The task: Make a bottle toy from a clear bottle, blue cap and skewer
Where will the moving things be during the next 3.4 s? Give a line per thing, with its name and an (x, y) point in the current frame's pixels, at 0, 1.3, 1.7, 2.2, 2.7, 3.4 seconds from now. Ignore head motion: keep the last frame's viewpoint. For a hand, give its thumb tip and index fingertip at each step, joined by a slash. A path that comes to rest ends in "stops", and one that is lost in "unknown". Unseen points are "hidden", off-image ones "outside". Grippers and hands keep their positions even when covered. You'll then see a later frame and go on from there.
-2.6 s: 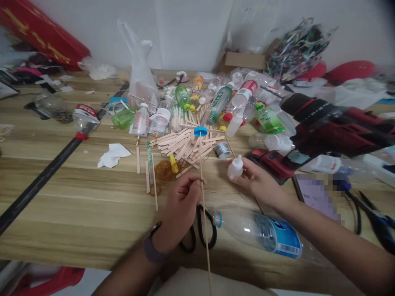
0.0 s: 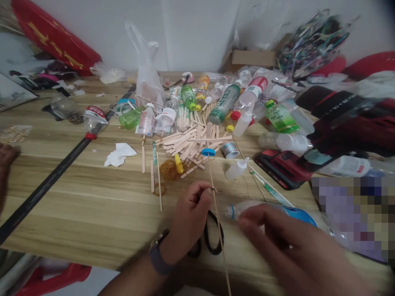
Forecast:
wooden skewer with blue cap: (216, 207) (235, 234) (231, 210) (230, 217) (227, 213) (226, 210)
left hand: (209, 189)/(214, 194) (216, 201)/(218, 207) (215, 195)/(217, 202) (214, 197)/(217, 203) (217, 196)/(218, 205) (213, 196)/(218, 200)
right hand: (236, 222)/(241, 233) (243, 245)/(259, 267) (243, 229)/(240, 227) unknown

